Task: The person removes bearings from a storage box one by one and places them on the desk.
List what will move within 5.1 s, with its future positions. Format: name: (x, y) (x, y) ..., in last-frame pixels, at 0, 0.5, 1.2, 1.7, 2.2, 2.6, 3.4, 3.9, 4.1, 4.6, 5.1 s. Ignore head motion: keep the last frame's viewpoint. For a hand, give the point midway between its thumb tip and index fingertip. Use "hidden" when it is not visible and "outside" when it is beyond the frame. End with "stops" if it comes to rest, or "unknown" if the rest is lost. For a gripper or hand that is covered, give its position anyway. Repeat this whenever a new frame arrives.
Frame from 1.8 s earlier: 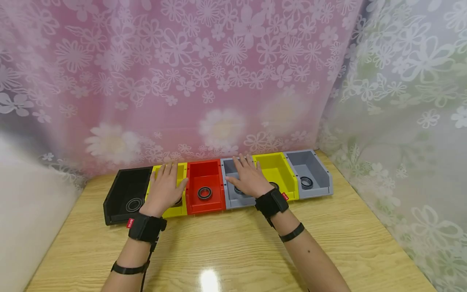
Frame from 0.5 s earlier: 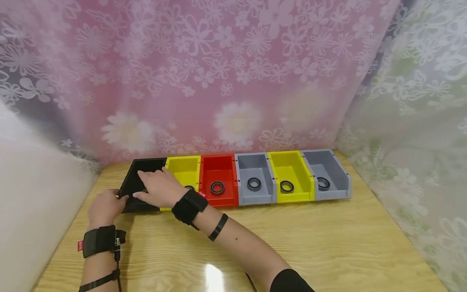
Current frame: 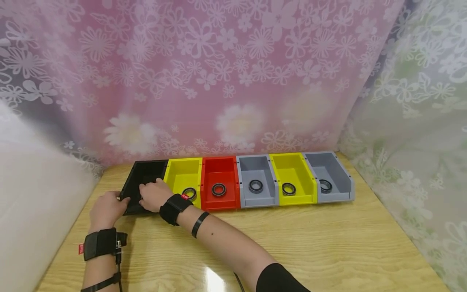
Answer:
black and silver ring bearing: hidden hidden hidden hidden (137, 192) (135, 194) (139, 240) (137, 246) stops
right hand: (144, 194) (149, 199) (148, 198) (149, 196) (141, 191) (138, 195) (142, 242) (142, 246) stops

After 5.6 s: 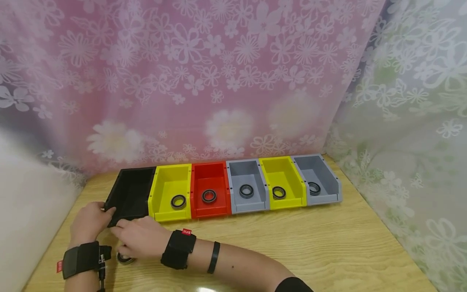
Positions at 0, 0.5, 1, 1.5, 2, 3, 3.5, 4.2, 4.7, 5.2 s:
left hand: (113, 207) (112, 206) (108, 196) (149, 193) (154, 201) stops
right hand: (120, 241) (130, 198) (160, 174) (175, 168) (172, 172) (173, 206) (176, 206) stops

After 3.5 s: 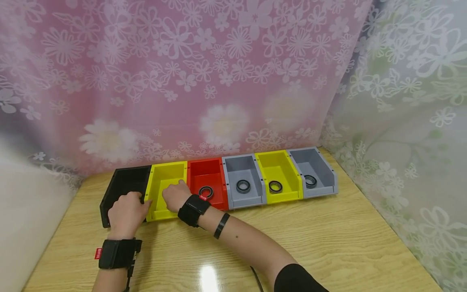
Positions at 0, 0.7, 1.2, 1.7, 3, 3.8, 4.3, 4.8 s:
black and silver ring bearing: hidden hidden hidden hidden (164, 198) (162, 200) (165, 226) (163, 249)
right hand: (173, 204) (173, 201) (173, 202) (174, 202) (170, 202) (166, 203) (171, 229) (168, 250)

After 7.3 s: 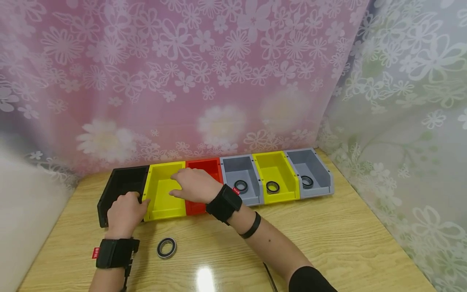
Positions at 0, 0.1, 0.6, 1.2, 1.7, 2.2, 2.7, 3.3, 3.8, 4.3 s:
left hand: (147, 200) (147, 200) (155, 190) (189, 193) (191, 197) stops
right hand: (175, 187) (178, 183) (199, 174) (211, 177) (208, 178) (201, 183) (204, 189) (206, 193) stops

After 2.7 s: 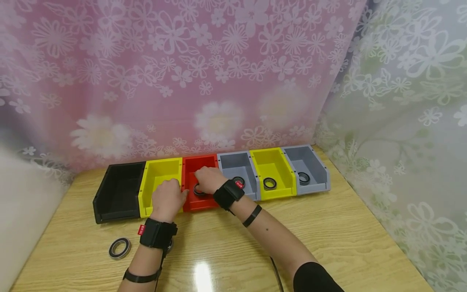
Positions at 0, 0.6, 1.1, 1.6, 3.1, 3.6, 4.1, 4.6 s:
black and silver ring bearing: (201, 191) (199, 190) (200, 192) (200, 194) (197, 185) (198, 201) (199, 217) (199, 230)
right hand: (201, 186) (203, 190) (203, 192) (201, 190) (201, 187) (202, 202) (202, 217) (203, 230)

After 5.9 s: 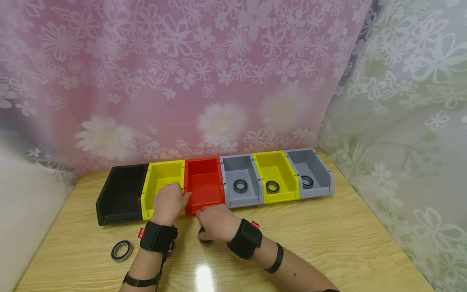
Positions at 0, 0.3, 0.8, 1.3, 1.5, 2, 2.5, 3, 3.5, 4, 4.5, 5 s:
left hand: (190, 196) (189, 196) (191, 197) (192, 193) (197, 182) (222, 185) (230, 187) stops
right hand: (204, 228) (201, 205) (215, 178) (234, 166) (237, 164) (240, 163) (241, 162) (240, 165) (237, 172) (235, 179) (238, 188) (242, 188)

